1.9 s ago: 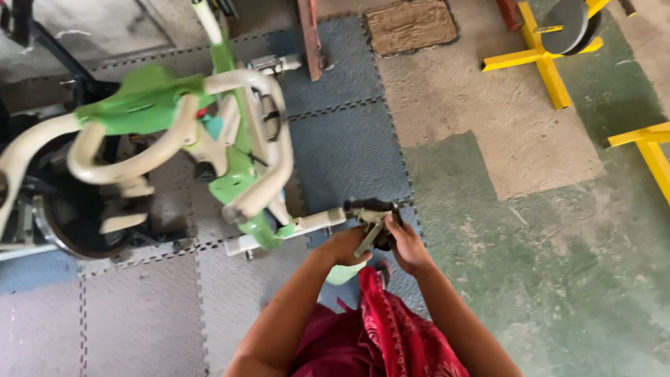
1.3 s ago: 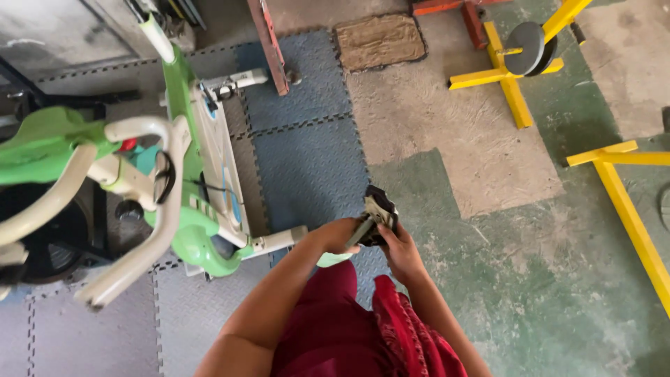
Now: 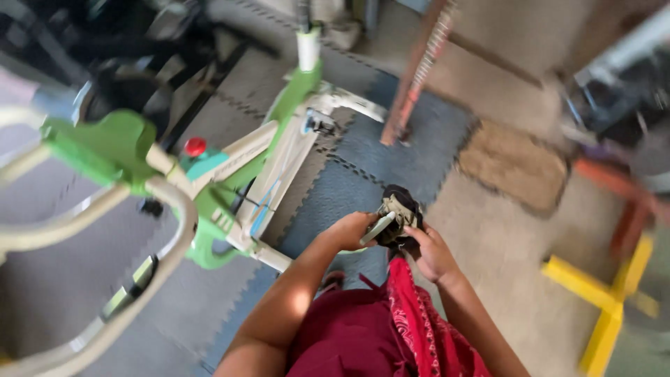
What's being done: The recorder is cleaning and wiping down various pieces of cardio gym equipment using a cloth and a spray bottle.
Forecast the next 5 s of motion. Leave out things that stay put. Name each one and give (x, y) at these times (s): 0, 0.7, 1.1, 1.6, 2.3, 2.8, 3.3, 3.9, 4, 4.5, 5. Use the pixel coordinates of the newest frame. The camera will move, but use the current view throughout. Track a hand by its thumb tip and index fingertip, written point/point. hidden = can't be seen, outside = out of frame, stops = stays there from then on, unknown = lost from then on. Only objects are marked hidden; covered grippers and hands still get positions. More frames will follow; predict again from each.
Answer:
pale green spray bottle: (372, 235) (347, 210) (303, 170) (226, 145) (205, 117) (203, 111) (204, 113) (223, 100) (218, 94) (201, 113) (204, 118)
striped beige and black cloth: (399, 217) (362, 167) (354, 134) (303, 112) (284, 95) (223, 162) (287, 81) (278, 109) (283, 95) (251, 144) (269, 116)
left hand: (374, 244)/(380, 224) (359, 208)/(351, 180) (313, 168)/(306, 151) (228, 134)/(214, 124) (202, 115)/(190, 110) (199, 111)/(189, 109) (200, 116)/(189, 113) (221, 100)/(209, 102) (216, 93)/(204, 96) (204, 113)/(186, 115) (212, 114)/(196, 118)
right hand: (411, 229)/(402, 221) (378, 164)/(365, 167) (370, 129)/(357, 129) (309, 106)/(307, 107) (287, 101)/(285, 102) (237, 152)/(232, 159) (295, 90)/(285, 91) (290, 108)/(280, 114) (296, 95)/(286, 100) (253, 152)/(246, 156) (276, 110)/(273, 116)

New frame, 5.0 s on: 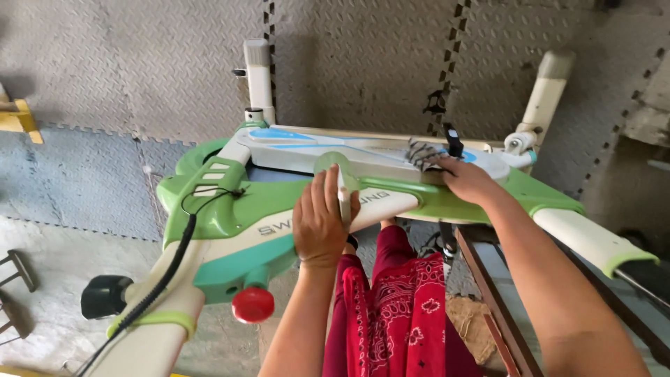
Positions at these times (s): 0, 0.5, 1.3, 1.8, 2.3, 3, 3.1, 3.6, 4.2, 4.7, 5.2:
pale green spray bottle: (337, 180) (345, 180) (352, 176) (355, 183) (363, 181) (365, 174) (363, 171) (362, 184) (359, 210) (402, 302) (399, 292)
striped beige and black cloth: (426, 156) (340, 140) (370, 137) (455, 158) (463, 147) (434, 133) (430, 133) (444, 165) (415, 186) (471, 304) (427, 278)
left hand: (351, 188)/(329, 165) (356, 189)/(337, 166) (360, 188)/(342, 165) (361, 189)/(344, 164) (367, 188)/(351, 165) (368, 186)/(353, 161) (367, 184)/(352, 159) (366, 192)/(352, 166) (365, 208)/(358, 179) (405, 293)/(430, 284) (405, 299)/(411, 279)
right hand: (437, 173)/(428, 159) (338, 151)/(330, 144) (379, 153)/(369, 148) (467, 182)/(461, 171) (469, 160)/(466, 156) (434, 137)/(435, 135) (430, 140)/(430, 139) (452, 198)/(443, 182) (415, 209)/(415, 198) (502, 322)/(491, 289) (470, 297)/(445, 274)

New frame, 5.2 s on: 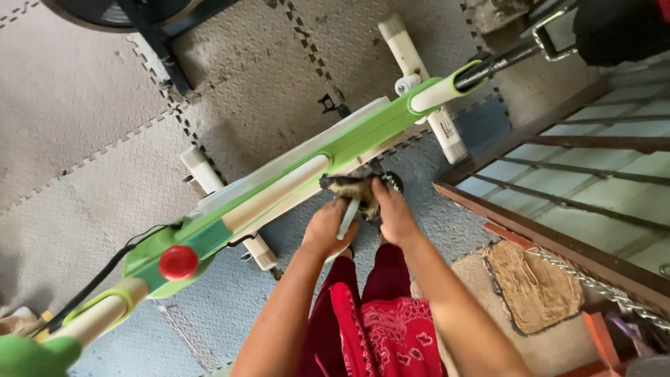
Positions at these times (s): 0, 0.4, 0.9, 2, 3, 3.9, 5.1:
pale green spray bottle: (347, 220) (344, 193) (350, 181) (336, 233) (282, 296) (275, 267) (301, 254)
striped beige and black cloth: (353, 190) (396, 108) (440, 134) (407, 135) (281, 267) (293, 220) (308, 213)
left hand: (355, 222)/(349, 203) (352, 200)/(346, 172) (359, 187)/(350, 160) (346, 238)/(334, 214) (285, 303)/(281, 279) (281, 263)/(271, 244) (306, 260)/(301, 236)
right hand: (381, 174)/(361, 176) (385, 122)/(385, 103) (461, 129)/(449, 122) (417, 119)/(408, 111) (294, 271)/(286, 272) (304, 211)/(296, 204) (333, 225)/(322, 227)

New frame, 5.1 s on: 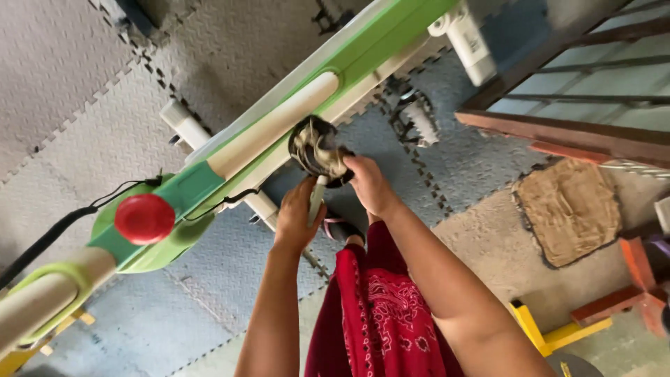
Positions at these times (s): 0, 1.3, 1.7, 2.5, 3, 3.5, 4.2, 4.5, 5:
pale green spray bottle: (316, 200) (369, 79) (385, 84) (420, 42) outside outside outside outside hidden
striped beige and black cloth: (318, 150) (421, 62) (418, 68) outside outside hidden hidden hidden hidden
left hand: (324, 207)/(313, 178) (373, 76)/(367, 43) (390, 91)/(381, 49) (425, 59)/outside outside unknown
right hand: (351, 160)/(337, 166) (432, 32)/(418, 34) (434, 56)/(422, 57) outside outside unknown

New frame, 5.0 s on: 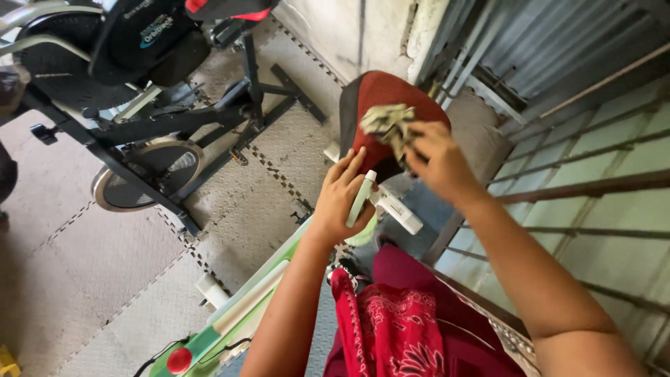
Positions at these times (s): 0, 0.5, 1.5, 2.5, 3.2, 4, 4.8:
pale green spray bottle: (361, 213) (337, 194) (336, 182) (328, 174) (345, 106) (345, 107) (339, 114)
striped beige and black cloth: (388, 126) (392, 57) (333, 88) (337, 100) (361, 108) (349, 103) (339, 104)
left hand: (370, 208)/(372, 185) (346, 180)/(356, 152) (356, 174)/(343, 154) (346, 161)/(326, 148) (337, 97)/(322, 101) (334, 94)/(322, 97) (329, 103)/(311, 111)
right hand: (408, 151)/(410, 148) (402, 83)/(403, 74) (333, 92)/(344, 84) (336, 93)/(346, 97) (377, 106)/(355, 111) (360, 100)/(349, 109) (349, 90)/(341, 110)

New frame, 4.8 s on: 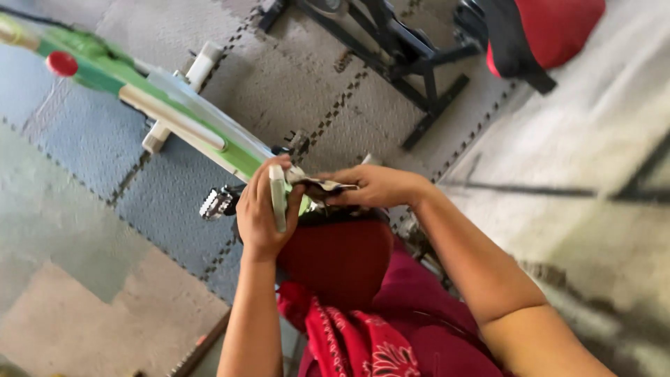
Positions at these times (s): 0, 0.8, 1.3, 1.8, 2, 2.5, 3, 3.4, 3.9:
pale green spray bottle: (285, 197) (288, 184) (278, 177) (281, 166) (282, 160) (287, 158) (287, 138) (306, 93) (332, 147)
striped beige and black cloth: (322, 187) (313, 134) (258, 137) (267, 125) (271, 120) (283, 123) (268, 106) (278, 74) (313, 136)
left hand: (301, 182)/(284, 162) (300, 169)/(272, 151) (285, 168)/(251, 151) (288, 158)/(258, 140) (289, 153)/(261, 137) (297, 158)/(268, 137) (294, 140)/(263, 122) (313, 93)/(289, 89) (332, 142)/(320, 142)
right hand: (333, 199)/(324, 187) (322, 125)/(314, 138) (268, 138)/(263, 140) (278, 126)/(272, 132) (281, 119)/(275, 129) (295, 125)/(291, 134) (279, 105)/(274, 118) (287, 69)/(287, 83) (313, 129)/(318, 139)

